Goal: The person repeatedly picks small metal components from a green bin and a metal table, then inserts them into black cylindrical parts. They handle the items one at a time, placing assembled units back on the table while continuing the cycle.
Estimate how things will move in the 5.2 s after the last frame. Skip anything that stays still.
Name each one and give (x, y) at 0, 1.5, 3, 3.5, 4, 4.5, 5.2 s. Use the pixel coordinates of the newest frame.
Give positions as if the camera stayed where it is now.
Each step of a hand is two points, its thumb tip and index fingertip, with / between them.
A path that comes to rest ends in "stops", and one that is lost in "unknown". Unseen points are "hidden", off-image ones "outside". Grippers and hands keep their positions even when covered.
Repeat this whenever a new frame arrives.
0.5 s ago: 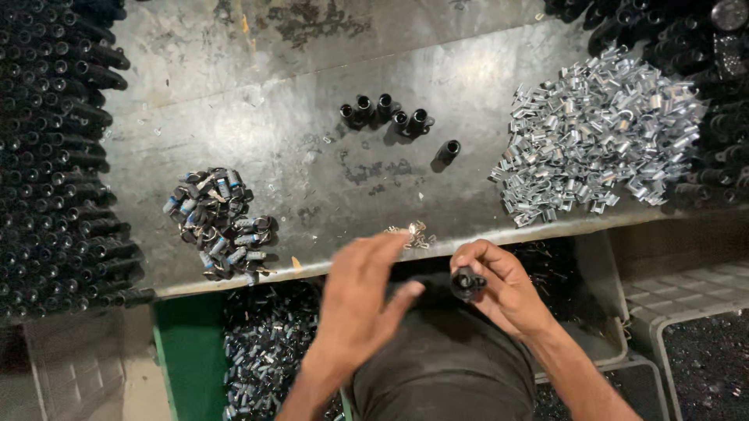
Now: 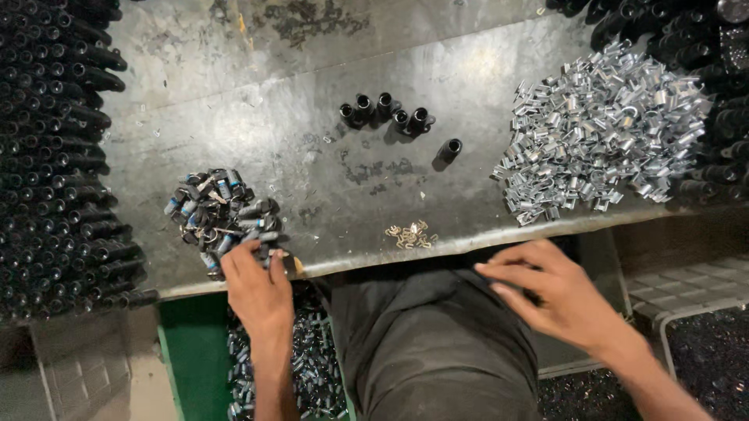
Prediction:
black cylindrical lock housing: (449, 152) (449, 152) (460, 252) (516, 302) hidden hidden hidden
grey-blue lock core with key: hidden (356, 243) (428, 237) hidden hidden hidden hidden
left hand: (279, 254)/(257, 246) (349, 251)/(357, 239) (425, 243)/(437, 221) (494, 343)/(492, 275) (279, 218)/(272, 207) (282, 227)/(271, 215) (367, 252)/(378, 241)
right hand: (501, 294)/(486, 270) (405, 248)/(406, 238) (436, 248)/(444, 233) (528, 285)/(520, 274) (404, 260)/(396, 240) (408, 264)/(402, 256) (400, 242)/(398, 229)

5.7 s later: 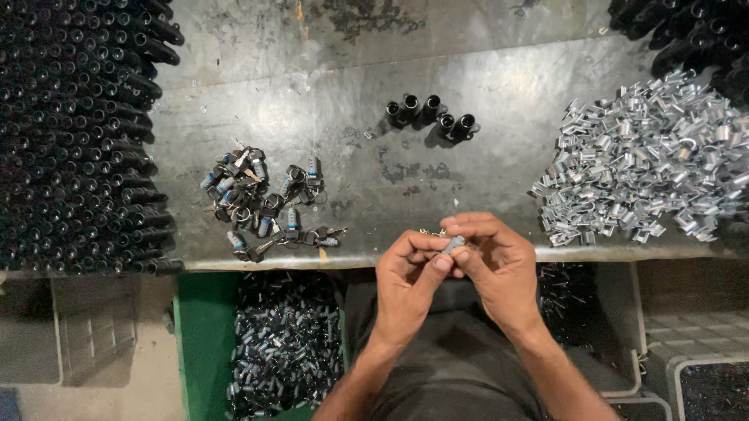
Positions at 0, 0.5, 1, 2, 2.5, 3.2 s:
black cylindrical lock housing: (394, 112) (394, 112) (394, 112) (409, 226) (440, 262) (483, 312)
grey-blue lock core with key: (454, 246) (455, 238) (459, 243) (446, 232) hidden hidden
left hand: (445, 256)/(447, 246) (440, 245)/(452, 237) (444, 253)/(450, 241) (423, 240)/(427, 221) (413, 262)/(427, 245) (317, 168)/(298, 154)
right hand: (455, 247)/(455, 233) (473, 241)/(479, 232) (472, 249)/(489, 244) (458, 239)/(435, 214) (428, 260)/(440, 247) (486, 275)/(479, 295)

